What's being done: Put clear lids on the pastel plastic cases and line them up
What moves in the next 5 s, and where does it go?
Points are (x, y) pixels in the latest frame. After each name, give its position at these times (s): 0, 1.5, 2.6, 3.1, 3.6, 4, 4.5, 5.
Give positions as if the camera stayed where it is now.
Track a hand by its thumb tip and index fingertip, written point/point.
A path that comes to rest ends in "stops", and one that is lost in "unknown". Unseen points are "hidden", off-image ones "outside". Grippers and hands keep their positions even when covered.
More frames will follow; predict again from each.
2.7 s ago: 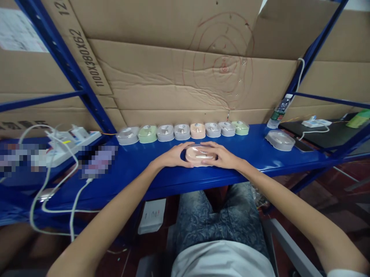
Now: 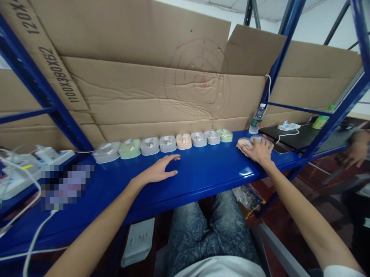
green plastic case: (225, 136) (225, 136) (217, 150) (181, 166) (183, 167) (184, 166) (184, 166) (200, 146)
clear oval lid: hidden hidden (218, 146) (182, 162) (192, 155) (213, 152) stops
left hand: (178, 171)/(182, 156) (179, 170)/(182, 154) (182, 168)/(182, 154) (185, 178)/(184, 153) (186, 180)/(182, 146) (184, 179)/(181, 151) stops
right hand: (242, 145)/(254, 139) (241, 145)/(248, 139) (211, 161)/(215, 152) (186, 174)/(186, 160) (196, 163)/(193, 148) (213, 156)/(216, 146) (187, 174)/(183, 157) (206, 148)/(205, 143)

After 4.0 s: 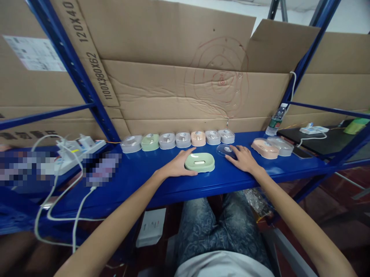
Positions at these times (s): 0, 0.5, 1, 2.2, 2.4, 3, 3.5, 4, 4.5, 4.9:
green plastic case: (199, 162) (200, 162) (216, 143) (212, 159) (202, 161) (202, 163) (204, 164) (202, 164) (202, 164) (235, 153)
clear oval lid: (227, 151) (229, 150) (229, 150) (229, 150) (229, 150) (228, 150) (221, 150) (203, 162) (203, 162) (235, 151)
right hand: (227, 156)/(230, 146) (201, 170)/(198, 153) (221, 146)/(219, 142) (216, 168)/(213, 151) (206, 171)/(201, 156) (214, 157)/(212, 145) (221, 155)/(219, 144) (205, 170)/(199, 156) (204, 173)/(198, 157) (233, 158)/(236, 147)

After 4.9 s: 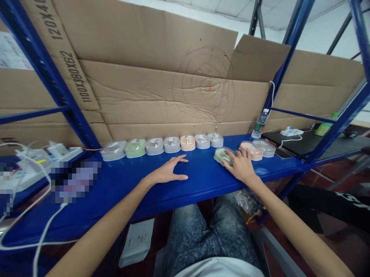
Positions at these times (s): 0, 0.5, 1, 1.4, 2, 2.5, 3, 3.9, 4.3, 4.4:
green plastic case: (224, 156) (234, 148) (239, 152) stops
clear oval lid: (224, 154) (234, 145) (239, 150) stops
lavender-grey plastic case: (216, 140) (216, 140) (217, 143) (215, 155) (192, 168) (189, 168) (187, 168) (194, 154) (197, 154) (199, 153)
clear oval lid: hidden hidden hidden (215, 149) (193, 163) (208, 153) (209, 156) (216, 156) stops
left hand: (188, 178)/(190, 156) (188, 176)/(189, 158) (187, 174)/(189, 159) (187, 173)/(189, 160) (189, 181)/(189, 154) (187, 179)/(187, 156) (186, 180)/(186, 158) (185, 181)/(182, 152) stops
right hand: (222, 161)/(225, 150) (227, 149)/(235, 141) (211, 151)/(217, 142) (209, 161)/(215, 156) (198, 178)/(191, 165) (209, 158)/(208, 148) (202, 166)/(202, 151) (199, 158)/(198, 151) (198, 160)/(202, 150) (200, 159)/(204, 150)

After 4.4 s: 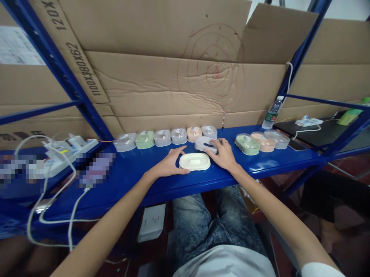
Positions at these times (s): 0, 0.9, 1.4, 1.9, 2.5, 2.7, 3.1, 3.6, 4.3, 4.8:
lavender-grey plastic case: (206, 145) (210, 145) (210, 145) (209, 144) (197, 153) (196, 156) (195, 158) stops
clear oval lid: (223, 147) (223, 147) (223, 147) (223, 147) (223, 147) (223, 147) (223, 147) (223, 147) (217, 144) (195, 159)
right hand: (206, 150)/(211, 141) (210, 153)/(215, 137) (210, 153)/(215, 137) (210, 153)/(215, 138) (200, 162)/(199, 145) (199, 166)/(196, 150) (200, 169)/(195, 156) (199, 168)/(195, 157) (216, 148)/(213, 139) (198, 168)/(191, 156)

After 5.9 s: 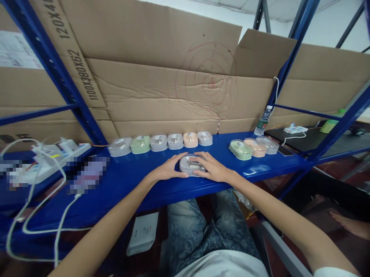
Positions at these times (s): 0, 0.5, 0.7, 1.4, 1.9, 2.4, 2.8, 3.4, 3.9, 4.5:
lavender-grey plastic case: (193, 165) (192, 165) (192, 165) (224, 125) (224, 135) (227, 136) stops
clear oval lid: (193, 163) (192, 163) (192, 162) (224, 123) (224, 133) (227, 134) stops
lavender-grey plastic case: (205, 138) (205, 138) (205, 138) (205, 138) (205, 138) (206, 140) (192, 165) (191, 166) (192, 165) (195, 154)
clear oval lid: hidden hidden hidden hidden hidden (207, 137) (192, 162) (212, 148) (216, 151) (216, 151)
right hand: (194, 175)/(188, 161) (194, 178)/(189, 159) (195, 179)/(189, 159) (223, 131)/(228, 121) (221, 139)/(229, 131) (204, 148)/(207, 138) (197, 175)/(192, 162) (210, 153)/(212, 142) (202, 163)/(201, 148) (199, 157)/(196, 153)

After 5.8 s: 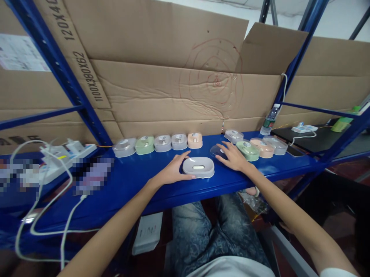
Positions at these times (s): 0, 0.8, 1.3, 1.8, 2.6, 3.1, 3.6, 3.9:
lavender-grey plastic case: (198, 167) (197, 168) (197, 168) (197, 167) (204, 158) (220, 139) (225, 136) (230, 135)
clear oval lid: (220, 152) (198, 164) (198, 164) (197, 164) (204, 155) (220, 136) (225, 133) (231, 133)
right hand: (216, 157)/(216, 145) (199, 172)/(193, 159) (200, 174)/(192, 162) (200, 175)/(190, 163) (205, 166)/(203, 152) (217, 142)/(222, 135) (223, 140)/(228, 133) (230, 136)/(233, 133)

